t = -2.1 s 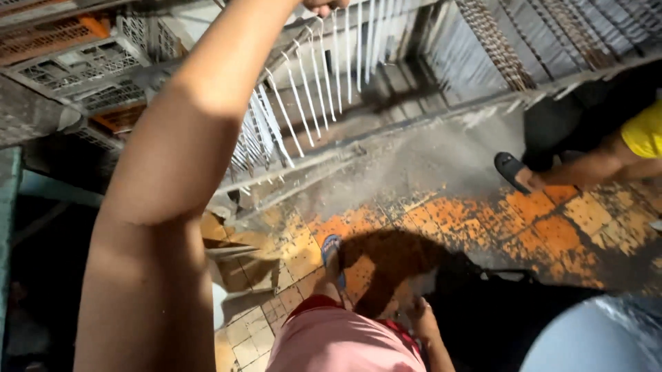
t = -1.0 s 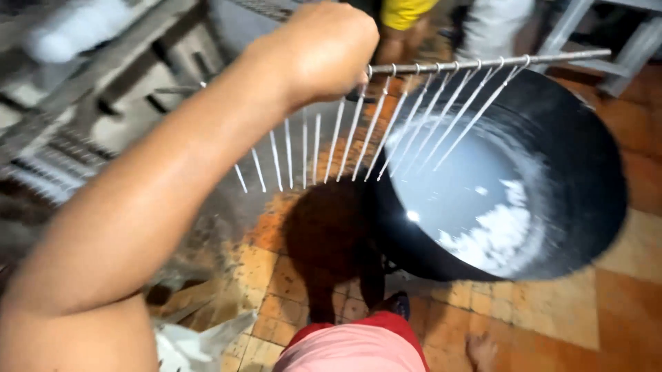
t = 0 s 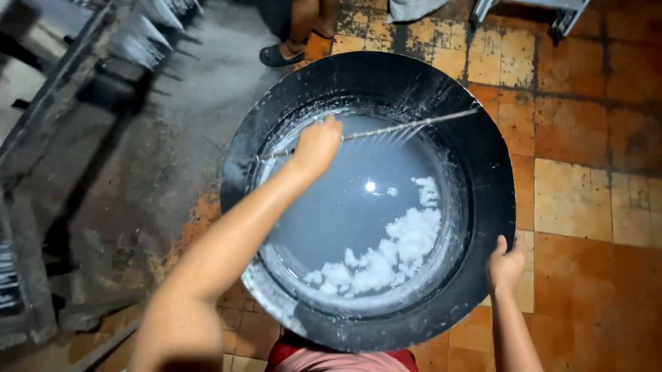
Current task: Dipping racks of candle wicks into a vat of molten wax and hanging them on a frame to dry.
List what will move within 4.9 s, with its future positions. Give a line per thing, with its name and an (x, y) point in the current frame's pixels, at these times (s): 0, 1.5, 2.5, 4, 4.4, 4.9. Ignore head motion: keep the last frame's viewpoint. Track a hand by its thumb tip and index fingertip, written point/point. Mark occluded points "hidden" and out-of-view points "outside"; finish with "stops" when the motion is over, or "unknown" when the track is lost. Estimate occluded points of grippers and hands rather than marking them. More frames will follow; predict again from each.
thin grey rod with hanging candle wicks: (357, 137) (360, 150) (393, 248) (351, 179) (350, 183) (353, 195)
left hand: (334, 134)/(332, 135) (334, 148)/(341, 150) (362, 230)/(343, 224) (333, 187)/(336, 188) (334, 188)/(337, 188) (341, 202)/(341, 204)
right hand: (502, 235)/(514, 233) (506, 216)/(548, 203) (514, 248)/(486, 233) (502, 215)/(521, 206) stops

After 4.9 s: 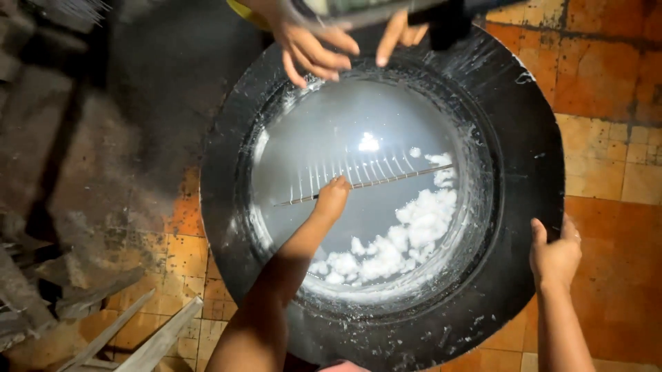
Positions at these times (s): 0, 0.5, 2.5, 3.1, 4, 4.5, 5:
thin grey rod with hanging candle wicks: (357, 182) (368, 200) (377, 193) (350, 153) (354, 167) (396, 233) outside
left hand: (344, 191)/(344, 193) (349, 203)/(348, 206) (358, 192)/(363, 190) (325, 163)/(332, 155) (335, 175)/(339, 176) (372, 223)/(360, 218) outside
right hand: (538, 222)/(560, 213) (531, 224)/(585, 216) unknown

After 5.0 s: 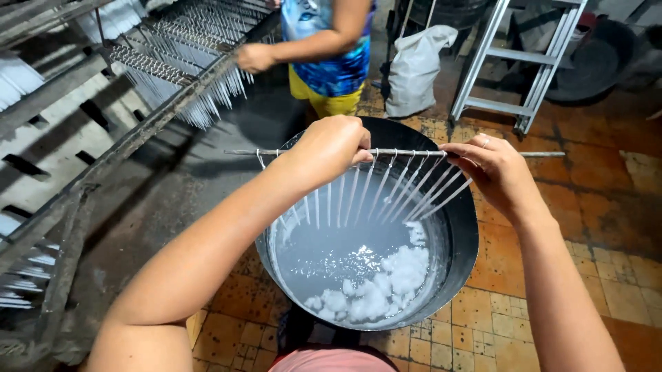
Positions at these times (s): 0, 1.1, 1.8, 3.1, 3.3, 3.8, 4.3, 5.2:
thin grey rod with hanging candle wicks: (378, 170) (361, 205) (354, 206) (352, 134) (351, 128) (351, 134) (352, 132) (359, 143)
left hand: (369, 157)/(359, 156) (352, 207)/(346, 205) (345, 205)/(342, 205) (346, 127)/(342, 121) (347, 116)/(341, 107) (350, 117)/(340, 106) (317, 116)/(314, 109) (337, 128)/(337, 120)
right hand: (451, 159)/(441, 148) (466, 245)/(502, 243) (469, 243)/(484, 238) (470, 214)/(510, 211) (436, 135)/(454, 109) (401, 118)/(386, 102) (402, 119)/(383, 101) (411, 132)/(393, 117)

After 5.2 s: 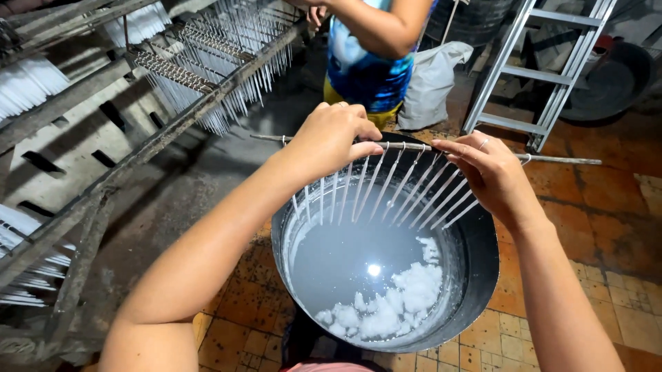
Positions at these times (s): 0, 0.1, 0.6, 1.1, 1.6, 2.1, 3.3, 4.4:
thin grey rod with hanging candle wicks: (398, 165) (399, 166) (400, 173) (393, 197) (375, 203) (362, 242) (405, 162) (367, 224)
left hand: (376, 150)/(376, 141) (376, 152)/(375, 145) (395, 158)/(396, 138) (387, 189)/(381, 182) (363, 208)/(361, 206) (354, 246)/(353, 247) (406, 144)/(397, 135) (360, 229)/(358, 228)
right hand: (452, 157)/(435, 142) (454, 159)/(436, 143) (455, 165)/(435, 149) (430, 192)/(428, 167) (489, 274)/(510, 266) (492, 267)/(503, 257) stops

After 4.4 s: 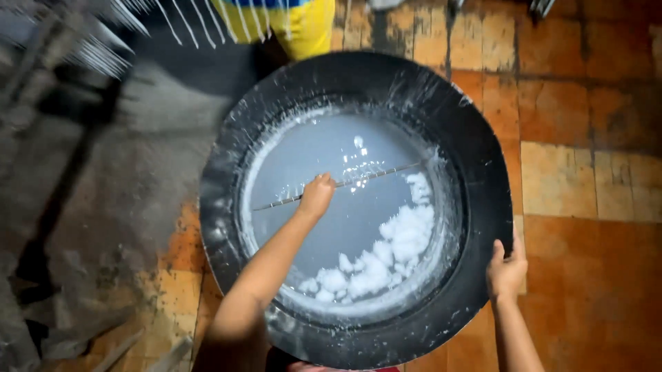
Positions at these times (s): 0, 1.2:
thin grey rod with hanging candle wicks: (339, 184) (365, 235)
left hand: (332, 191)/(329, 190) (367, 199)/(358, 213)
right hand: (499, 242)/(512, 225) (488, 231)/(505, 215)

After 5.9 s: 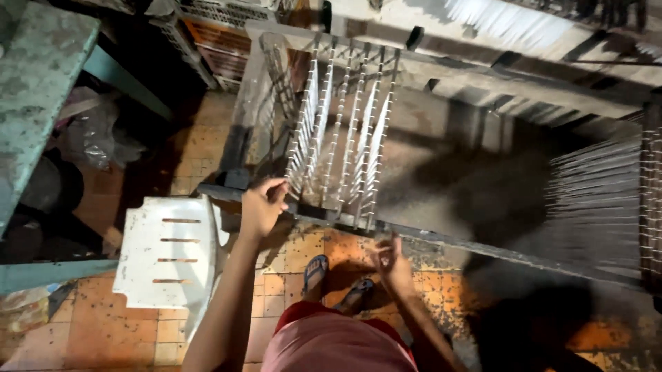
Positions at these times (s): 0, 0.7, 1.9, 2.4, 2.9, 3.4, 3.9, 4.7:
brown rod with hanging candle wicks: (304, 122) (298, 117) (304, 154) outside hidden hidden outside outside
left hand: (285, 187)/(286, 180) (305, 156)/(305, 157) (319, 123)/(283, 119) outside unknown
right hand: (371, 256)/(391, 229) (365, 240)/(371, 217) outside unknown

